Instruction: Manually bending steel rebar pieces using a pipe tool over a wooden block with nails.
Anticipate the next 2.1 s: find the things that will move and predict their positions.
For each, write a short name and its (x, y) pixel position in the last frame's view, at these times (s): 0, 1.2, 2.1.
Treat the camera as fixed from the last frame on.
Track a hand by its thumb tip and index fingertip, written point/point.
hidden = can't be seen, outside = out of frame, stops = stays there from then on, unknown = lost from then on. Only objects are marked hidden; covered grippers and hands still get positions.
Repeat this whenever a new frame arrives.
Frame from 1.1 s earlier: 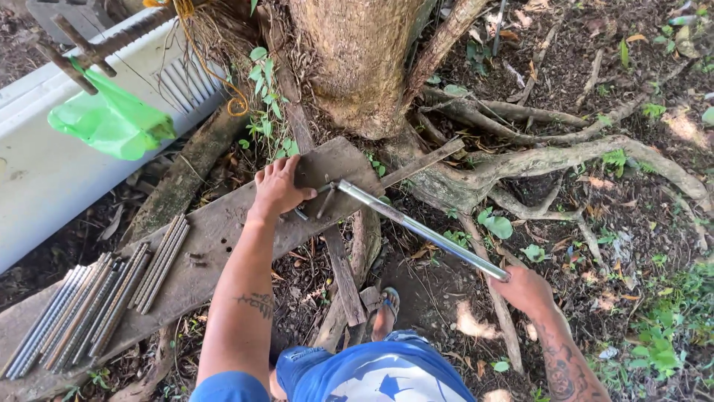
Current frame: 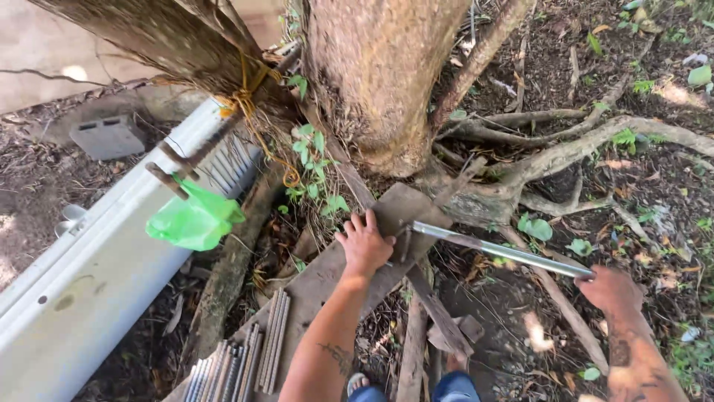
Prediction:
long silver metal pipe: (504, 251) (493, 247) (473, 261)
short steel rebar piece: (403, 229) (400, 222) (392, 215)
left hand: (392, 241)/(366, 210) (393, 233)/(375, 204) (381, 217)/(363, 192)
right hand: (574, 281)/(587, 282) (568, 273)/(576, 275) (548, 322)/(559, 315)

